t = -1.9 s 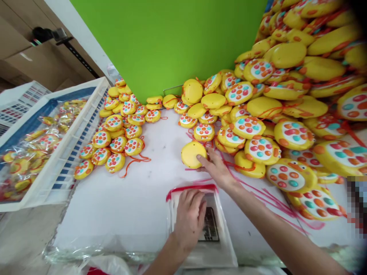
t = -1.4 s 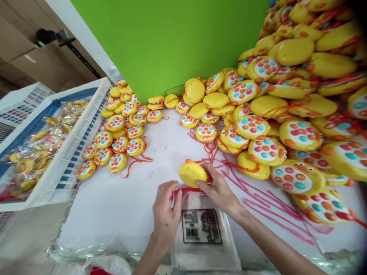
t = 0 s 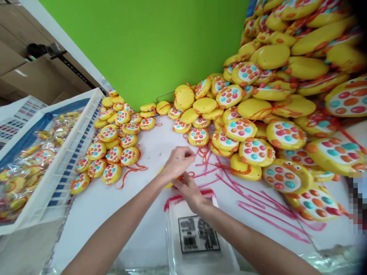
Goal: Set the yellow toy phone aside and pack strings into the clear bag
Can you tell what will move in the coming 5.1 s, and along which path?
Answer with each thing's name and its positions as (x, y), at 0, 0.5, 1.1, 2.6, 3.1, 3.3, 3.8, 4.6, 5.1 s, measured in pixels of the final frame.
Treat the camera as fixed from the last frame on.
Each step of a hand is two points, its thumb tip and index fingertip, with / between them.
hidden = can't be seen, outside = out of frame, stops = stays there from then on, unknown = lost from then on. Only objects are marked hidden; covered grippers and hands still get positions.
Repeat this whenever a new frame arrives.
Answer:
bunch of pink plastic strings: (258, 200) (258, 200) (258, 200) (233, 210) (228, 218) (231, 221) (247, 241) (276, 255) (273, 210)
left hand: (192, 157)/(194, 159) (221, 161)/(221, 164) (220, 179)/(219, 186) (227, 213)/(233, 221) (216, 200)/(218, 200) (218, 201)/(222, 200) (212, 171)/(220, 165) (227, 213)/(233, 213) (249, 205)/(255, 205)

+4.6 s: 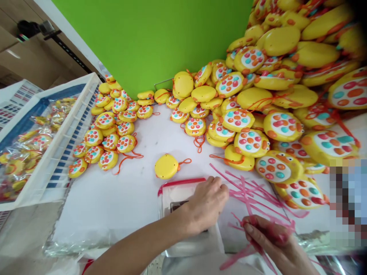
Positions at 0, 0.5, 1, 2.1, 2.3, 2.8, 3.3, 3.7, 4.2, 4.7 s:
bunch of pink plastic strings: (258, 237) (261, 199) (252, 207) (260, 220) (276, 225) (238, 207) (229, 224) (224, 211) (231, 217) (226, 211)
left hand: (216, 200)/(222, 199) (239, 193)/(244, 193) (242, 204)/(248, 207) (228, 196)/(231, 194) (225, 190)/(231, 182) (225, 204)/(229, 198) (234, 212)/(232, 208) (215, 200)/(214, 210) (202, 197)/(203, 199) (191, 213)/(200, 209)
right hand: (245, 224)/(243, 231) (264, 216)/(259, 203) (252, 207)/(247, 207) (251, 205)/(248, 205) (268, 212)/(264, 208) (227, 200)/(234, 210) (219, 217)/(222, 224) (217, 206)/(223, 216) (226, 205)/(232, 216) (226, 208)/(221, 200)

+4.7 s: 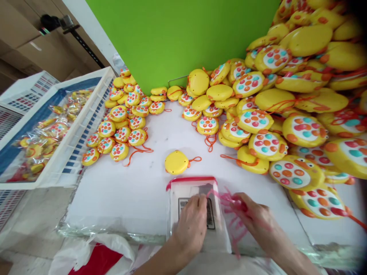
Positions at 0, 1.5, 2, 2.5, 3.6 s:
bunch of pink plastic strings: (236, 211) (231, 228) (224, 212) (240, 208) (175, 222)
left hand: (199, 209)/(208, 206) (226, 228)/(243, 200) (221, 210)/(221, 218) (225, 205)/(222, 214) (173, 190)/(178, 199)
right hand: (236, 209)/(231, 201) (216, 217)/(213, 215) (216, 205)/(221, 216) (235, 180)/(242, 193) (194, 233)/(185, 202)

